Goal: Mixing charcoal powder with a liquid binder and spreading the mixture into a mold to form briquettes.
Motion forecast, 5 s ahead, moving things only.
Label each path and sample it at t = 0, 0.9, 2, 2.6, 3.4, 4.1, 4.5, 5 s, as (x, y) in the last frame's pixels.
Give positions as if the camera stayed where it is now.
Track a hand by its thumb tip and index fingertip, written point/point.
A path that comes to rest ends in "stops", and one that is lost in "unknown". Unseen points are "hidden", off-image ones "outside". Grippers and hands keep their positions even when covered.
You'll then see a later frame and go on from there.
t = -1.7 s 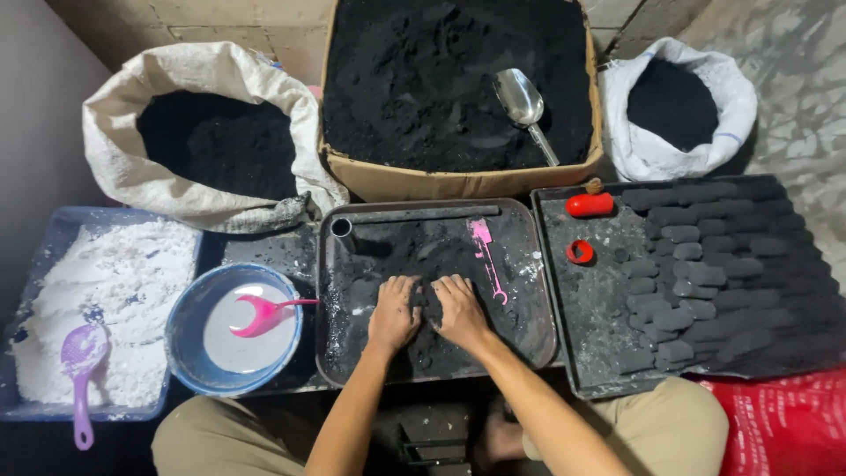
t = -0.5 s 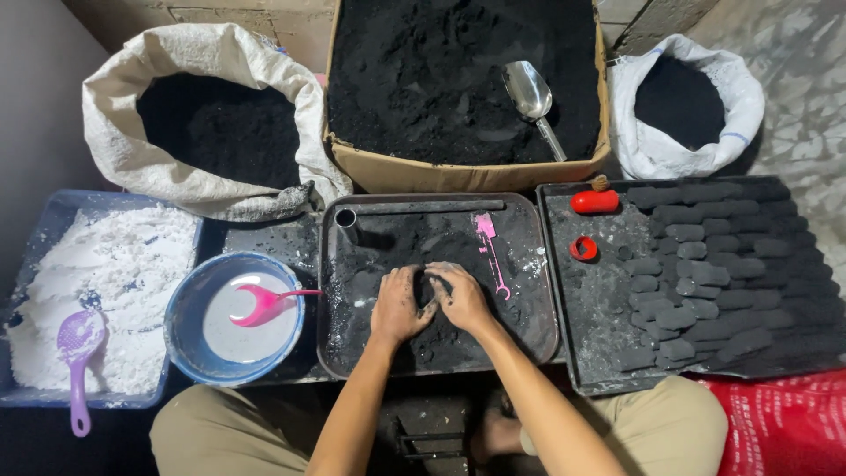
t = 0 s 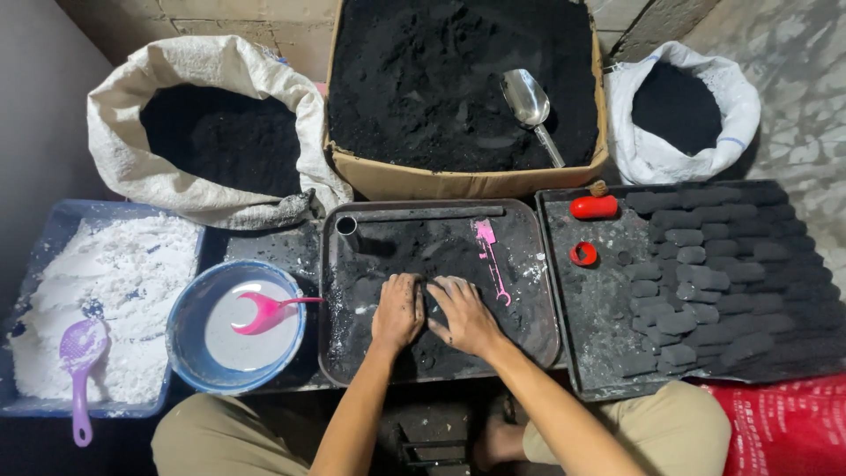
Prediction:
left hand: (418, 288)/(420, 281) (414, 299)/(411, 291) (431, 303)/(427, 288) (415, 285)/(411, 276) (418, 284)/(418, 274) (422, 287)/(417, 280) (419, 285)/(419, 274) (417, 280)/(417, 280)
right hand: (427, 318)/(426, 287) (430, 303)/(433, 278) (458, 284)/(447, 273) (431, 330)/(430, 294) (435, 327)/(424, 282) (436, 305)/(431, 292) (425, 307)/(431, 256) (430, 283)/(430, 285)

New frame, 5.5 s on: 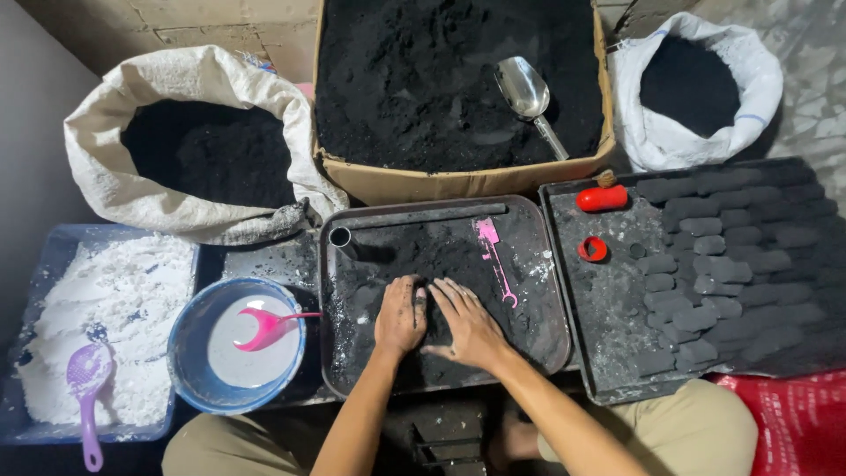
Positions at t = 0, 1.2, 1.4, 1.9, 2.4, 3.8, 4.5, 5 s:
left hand: (421, 288)/(422, 283) (426, 296)/(428, 283) (436, 333)/(418, 294) (437, 339)/(438, 283) (432, 335)/(427, 293) (428, 303)/(417, 288) (421, 304)/(415, 284) (423, 297)/(415, 299)
right hand: (424, 351)/(429, 287) (447, 306)/(449, 293) (456, 303)/(453, 287) (451, 296)/(448, 292) (453, 295)/(448, 292) (438, 323)/(427, 305) (431, 317)/(427, 282) (445, 309)/(440, 283)

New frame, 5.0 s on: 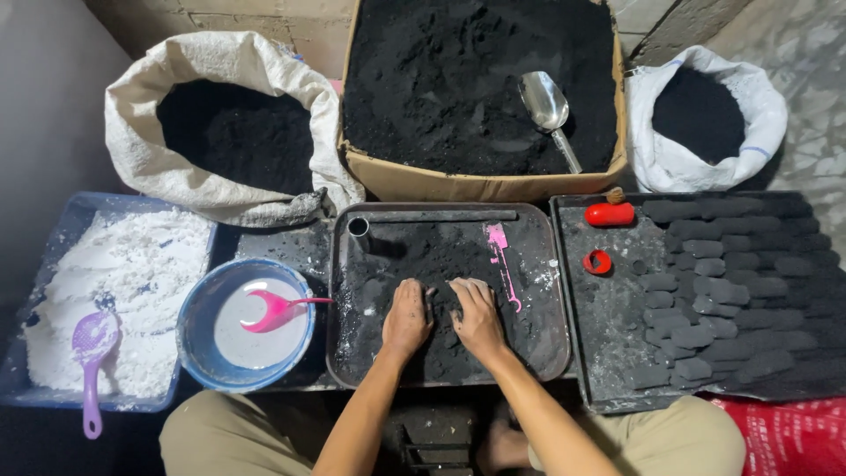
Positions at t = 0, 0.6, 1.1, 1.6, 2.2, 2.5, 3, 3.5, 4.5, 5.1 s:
left hand: (432, 295)/(423, 297) (426, 304)/(425, 287) (427, 302)/(425, 295) (428, 293)/(426, 286) (430, 295)/(429, 293) (429, 293)/(429, 284) (439, 299)/(441, 274) (438, 298)/(435, 268) (435, 294)/(430, 291) (429, 299)/(431, 282)
right hand: (453, 308)/(451, 282) (451, 293)/(459, 279) (453, 293)/(456, 287) (435, 338)/(448, 280) (447, 306)/(446, 290) (460, 313)/(453, 278) (441, 307)/(436, 296) (447, 334)/(475, 270) (448, 314)/(451, 292) (454, 293)/(454, 295)

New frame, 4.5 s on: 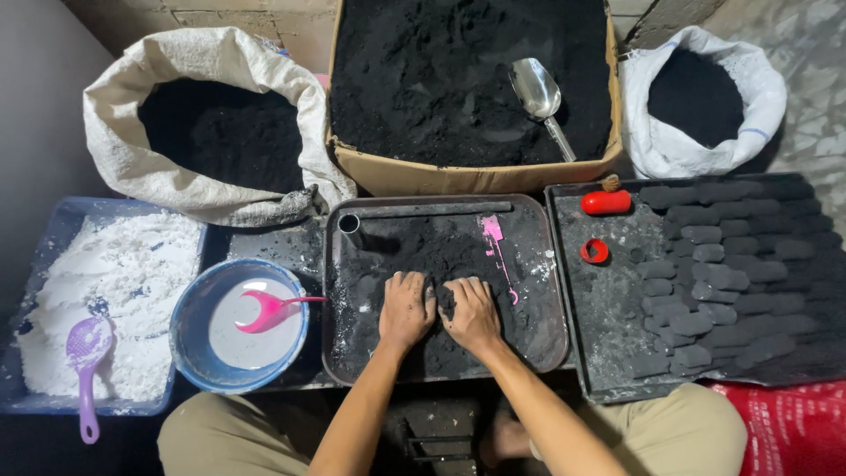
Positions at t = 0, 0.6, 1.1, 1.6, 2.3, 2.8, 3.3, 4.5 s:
left hand: (430, 289)/(425, 286) (424, 294)/(426, 276) (426, 304)/(426, 280) (427, 297)/(423, 288) (425, 312)/(429, 271) (424, 315)/(417, 284) (422, 313)/(417, 278) (417, 308)/(415, 280)
right hand: (443, 309)/(446, 287) (448, 287)/(449, 290) (452, 292)/(454, 284) (450, 293)/(455, 283) (431, 318)/(432, 273) (437, 304)/(440, 289) (429, 317)/(425, 283) (438, 306)/(433, 278)

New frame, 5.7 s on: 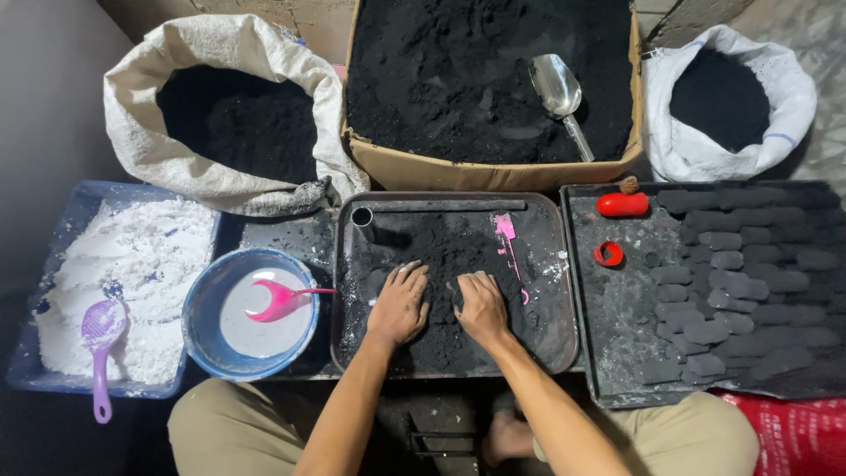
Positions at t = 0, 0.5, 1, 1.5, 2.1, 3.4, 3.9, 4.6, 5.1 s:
left hand: (426, 304)/(426, 281) (425, 303)/(426, 274) (427, 304)/(425, 272) (429, 307)/(425, 273) (428, 307)/(425, 276) (427, 304)/(422, 276) (426, 306)/(425, 275) (427, 305)/(422, 279) (436, 301)/(429, 263)
right hand: (459, 300)/(458, 286) (463, 297)/(455, 281) (440, 312)/(435, 277) (447, 295)/(450, 280) (462, 306)/(458, 284) (430, 320)/(439, 250) (452, 306)/(446, 286) (444, 306)/(449, 271) (438, 328)/(433, 267)

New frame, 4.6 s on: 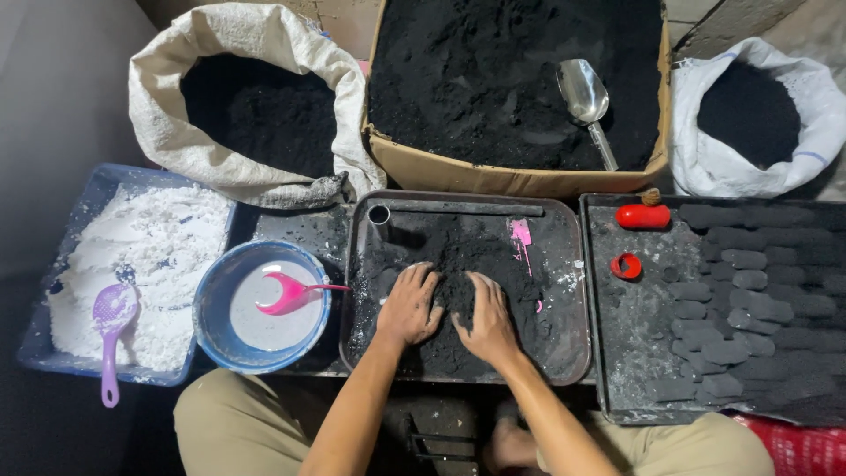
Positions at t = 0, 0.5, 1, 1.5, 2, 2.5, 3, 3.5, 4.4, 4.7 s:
left hand: (440, 308)/(436, 281) (450, 305)/(444, 265) (442, 307)/(438, 274) (444, 310)/(439, 274) (448, 307)/(441, 271) (445, 314)/(439, 275) (444, 315)/(439, 275) (445, 308)/(440, 270) (441, 303)/(443, 277) (443, 296)/(443, 282)
right hand: (457, 309)/(465, 274) (449, 332)/(448, 269) (452, 300)/(450, 288) (468, 301)/(463, 287) (442, 338)/(473, 276) (451, 302)/(453, 284) (464, 300)/(461, 284) (463, 306)/(495, 257) (458, 279)/(459, 285) (468, 273)/(457, 270)

